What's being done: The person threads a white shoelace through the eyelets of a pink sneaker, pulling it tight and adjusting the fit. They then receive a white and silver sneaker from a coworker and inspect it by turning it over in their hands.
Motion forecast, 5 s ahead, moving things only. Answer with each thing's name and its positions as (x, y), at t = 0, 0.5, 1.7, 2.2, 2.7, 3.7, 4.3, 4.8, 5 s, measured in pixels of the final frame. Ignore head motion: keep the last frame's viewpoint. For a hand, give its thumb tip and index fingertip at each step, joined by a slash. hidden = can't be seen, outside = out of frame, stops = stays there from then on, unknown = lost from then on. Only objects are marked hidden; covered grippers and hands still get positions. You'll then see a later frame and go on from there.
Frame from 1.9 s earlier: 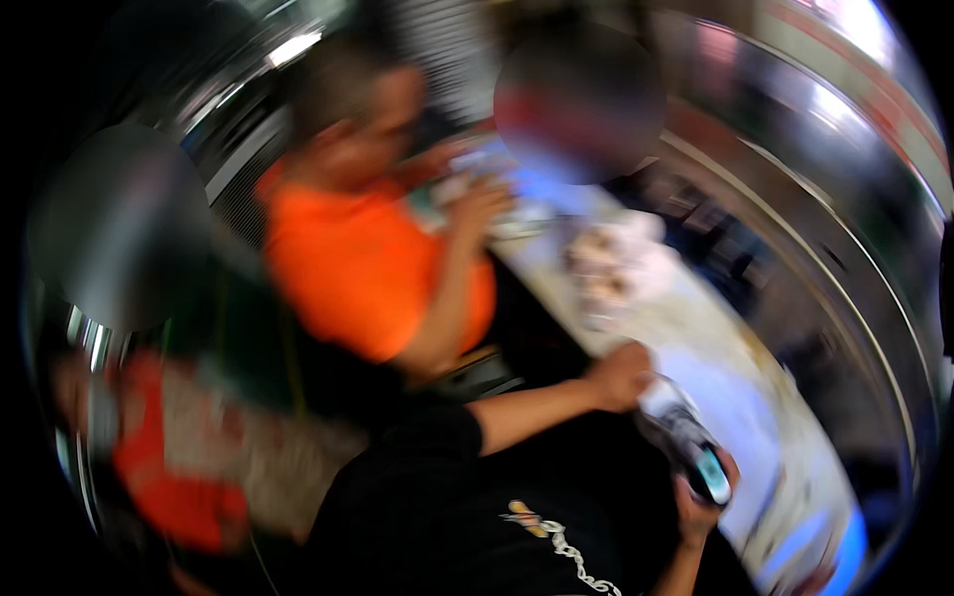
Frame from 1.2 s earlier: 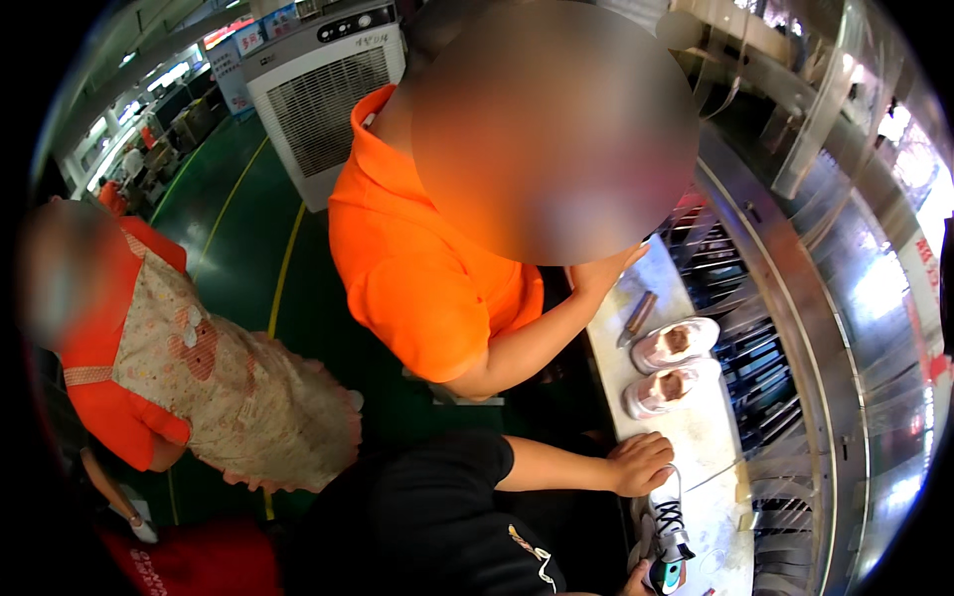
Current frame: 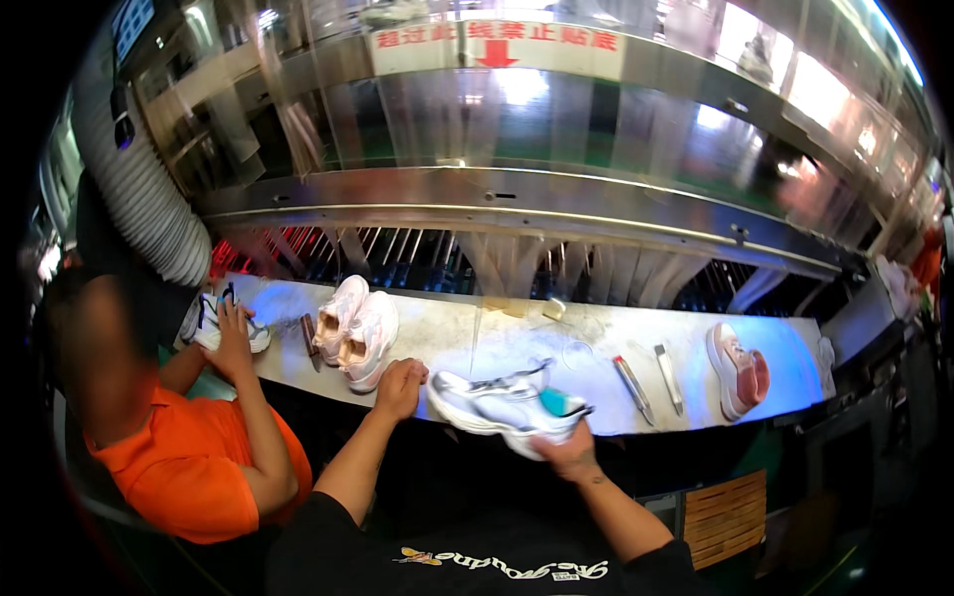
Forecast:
white and silver sneaker with teal insole: (507, 405) (804, 98) hidden hidden hidden hidden hidden hidden hidden
gray tube with red end and white tip: (634, 390) (634, 390) (634, 390) (634, 390) (634, 390) (602, 404) (633, 405) (589, 414) (587, 413)
left hand: (422, 367)/(419, 379) (439, 383)/(424, 390) (434, 397)/(425, 400) (431, 404)/(423, 408) (431, 409)/(423, 411) (421, 417)/(414, 421) unknown
right hand: (530, 440)/(551, 403) (805, 133)/(812, 123) (537, 408)/(543, 404) (550, 417)/(557, 411) (547, 423)/(555, 417) (611, 427)/(621, 422) (625, 429)/(641, 415) (601, 432)/(615, 417) (602, 430)/(616, 417)

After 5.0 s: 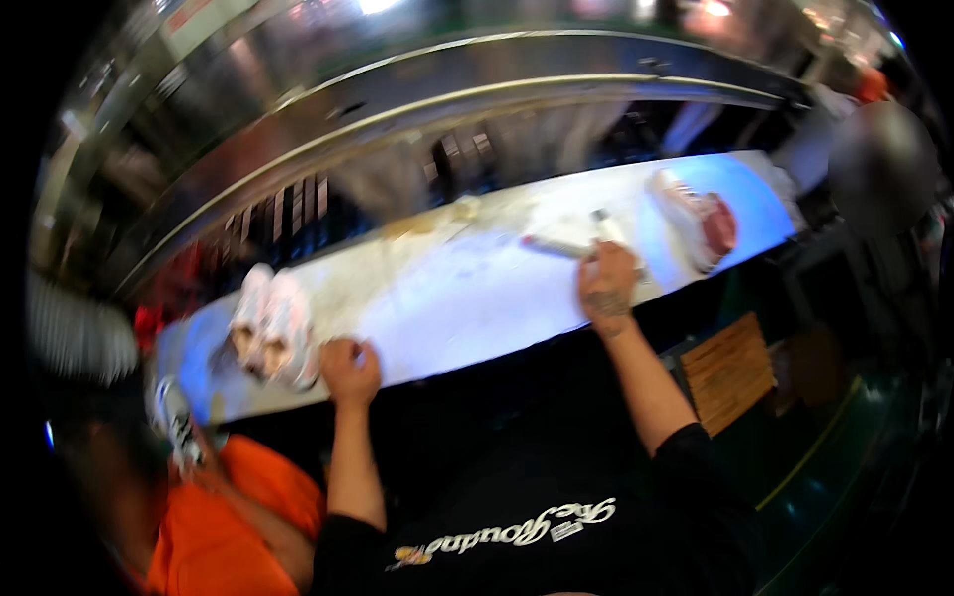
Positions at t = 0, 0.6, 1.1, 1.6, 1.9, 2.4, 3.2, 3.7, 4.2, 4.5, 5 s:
white rubber band: (493, 250) (487, 318) (483, 381) (474, 381) (493, 388) (482, 370) (479, 374) (503, 390) (508, 395) (517, 399) (532, 365)
left hand: (365, 345)/(358, 354) (361, 344)/(354, 350) (453, 382)/(448, 382) (419, 397)/(415, 401) (465, 431)/(453, 434) (483, 384)/(467, 364) (480, 375)/(456, 367) (453, 411)/(420, 401) (443, 414)/(408, 408) (486, 473)/(432, 458) (537, 471)/(512, 466)
right hand: (585, 262)/(596, 239) (500, 264)/(509, 261) (472, 349)/(474, 355) (499, 347)/(494, 363) (503, 329)/(499, 344) (509, 335)/(503, 360) (535, 347)/(525, 372) (565, 350)/(561, 373) (525, 350)/(529, 368) (545, 323)/(553, 343) (583, 287)/(584, 298)

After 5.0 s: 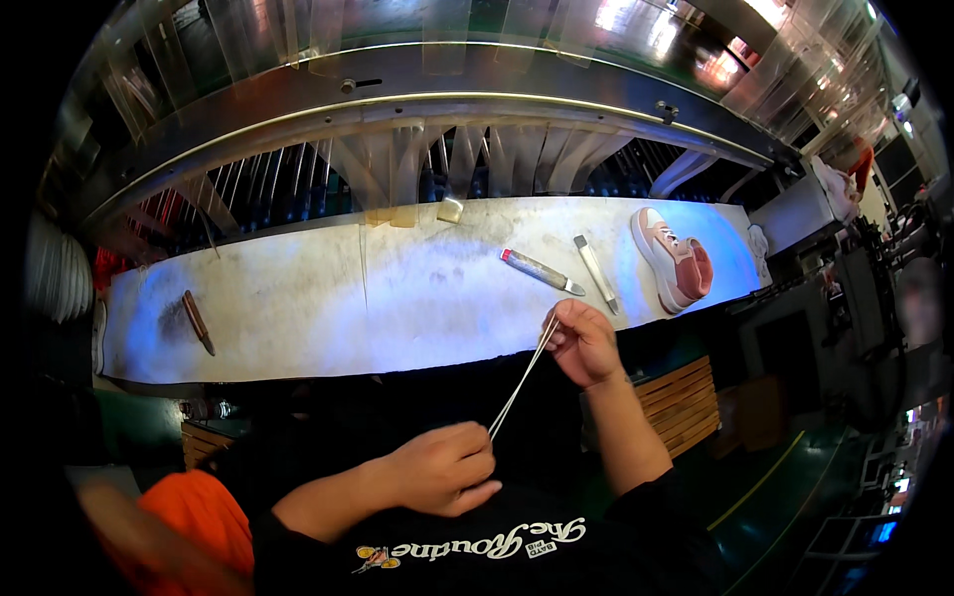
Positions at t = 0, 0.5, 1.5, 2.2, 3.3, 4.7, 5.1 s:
white rubber band: (523, 378) (657, 215) (674, 230) (681, 355) (583, 347) (597, 369) (582, 327)
left hand: (496, 482)/(472, 475) (636, 231)/(635, 207) (645, 213)/(648, 193) (655, 342)/(651, 313) (555, 349)/(516, 331) (528, 462)/(532, 446) (558, 352)/(562, 325)
right hand: (562, 307)/(561, 318) (657, 236)/(662, 239) (714, 226)/(705, 231) (718, 349)/(712, 358) (621, 329)/(624, 339) (640, 316)/(642, 324) (602, 363)/(614, 364)

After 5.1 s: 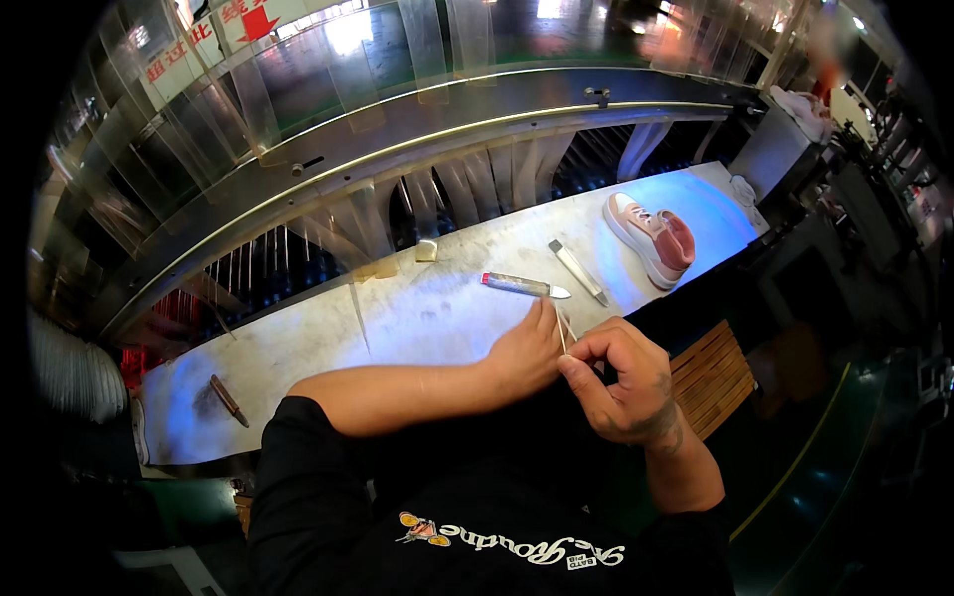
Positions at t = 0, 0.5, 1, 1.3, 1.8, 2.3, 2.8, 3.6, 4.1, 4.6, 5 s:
white rubber band: (563, 328) (592, 207) (583, 82) (581, 77) (564, 69) (555, 79) hidden hidden hidden hidden hidden
left hand: (557, 355)/(556, 329) (593, 203)/(592, 181) (621, 92)/(620, 82) (625, 100)/(634, 82) (616, 107)/(626, 69) (617, 100)/(625, 69) (615, 110)/(628, 84) (541, 339)/(533, 303) (534, 337)/(526, 310) (523, 330)/(517, 309) (519, 325)/(514, 306)
right hand: (572, 360)/(583, 358) (579, 273)/(585, 280) (529, 115)/(543, 122) (512, 101)/(518, 104) (484, 86)/(489, 90) (476, 105)/(471, 103) (423, 220)/(418, 213) (526, 437)/(535, 434) (520, 432)/(528, 429) stops

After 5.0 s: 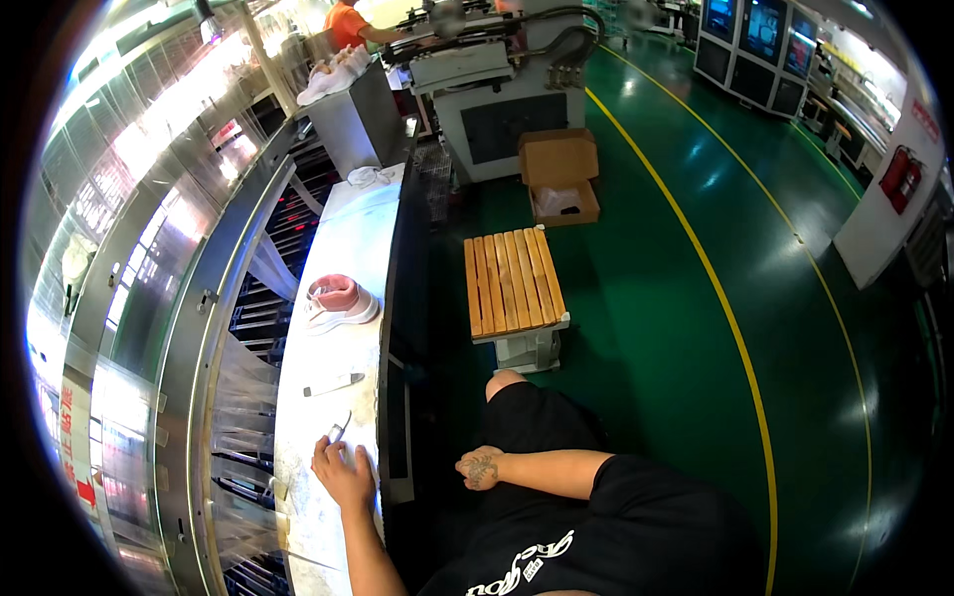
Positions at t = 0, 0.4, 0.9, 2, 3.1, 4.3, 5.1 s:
pink and white high-top sneaker: (338, 304) (338, 304) (338, 304) (339, 313) (304, 484) (311, 457) (308, 478)
gray tube with red end and white tip: (337, 432) (335, 433) (335, 439) (332, 503) (340, 541) (351, 563) (351, 563)
left hand: (359, 452)/(342, 448) (354, 452)/(339, 448) (363, 451)/(346, 448) (397, 509)/(362, 500) (366, 504)/(349, 517) outside outside
right hand: (467, 480)/(472, 474) (470, 479)/(471, 471) (474, 479)/(478, 472) (366, 325)/(358, 291) (328, 464)/(289, 445) (348, 452)/(311, 425) (334, 462)/(314, 422)

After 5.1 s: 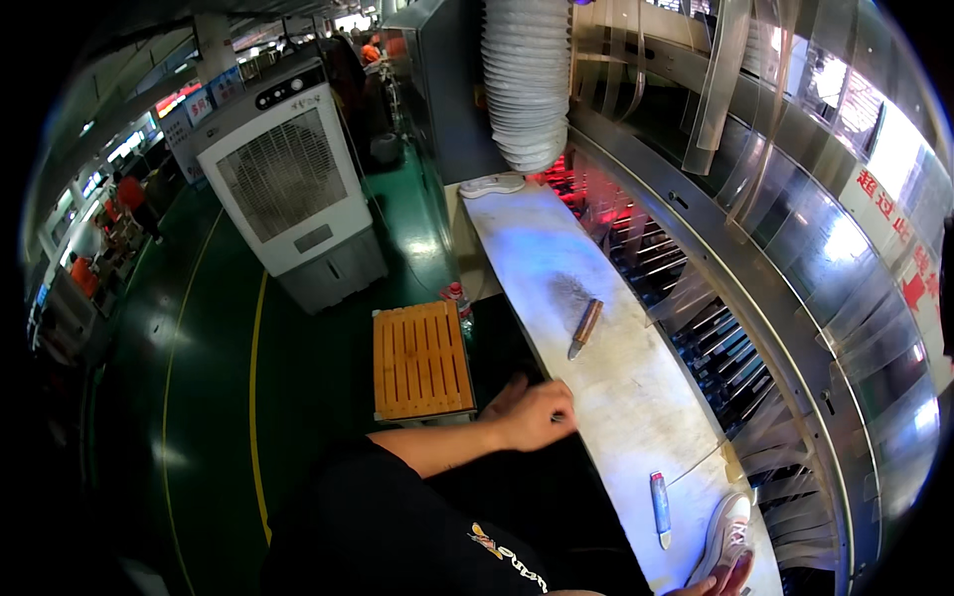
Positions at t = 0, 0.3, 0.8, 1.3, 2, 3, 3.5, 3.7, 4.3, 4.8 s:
pink and white high-top sneaker: (726, 548) (702, 530) (716, 541) stops
white rubber band: (596, 414) (596, 523) (586, 544) (580, 540) (592, 541) (605, 572) (629, 536) (662, 534) outside outside
left hand: (576, 420)/(566, 416) (592, 531)/(584, 524) (577, 548)/(575, 541) (568, 522)/(566, 519) (579, 538)/(573, 531) (545, 573)/(555, 572) (614, 540)/(629, 530) (668, 529)/(682, 517) outside outside
right hand: (705, 582)/outside (678, 541)/(705, 534) (627, 575)/(663, 574) (598, 548)/(589, 549) (606, 547)/(598, 545) (641, 581)/(633, 580) (599, 578)/(604, 581) (609, 583)/(618, 587) outside outside

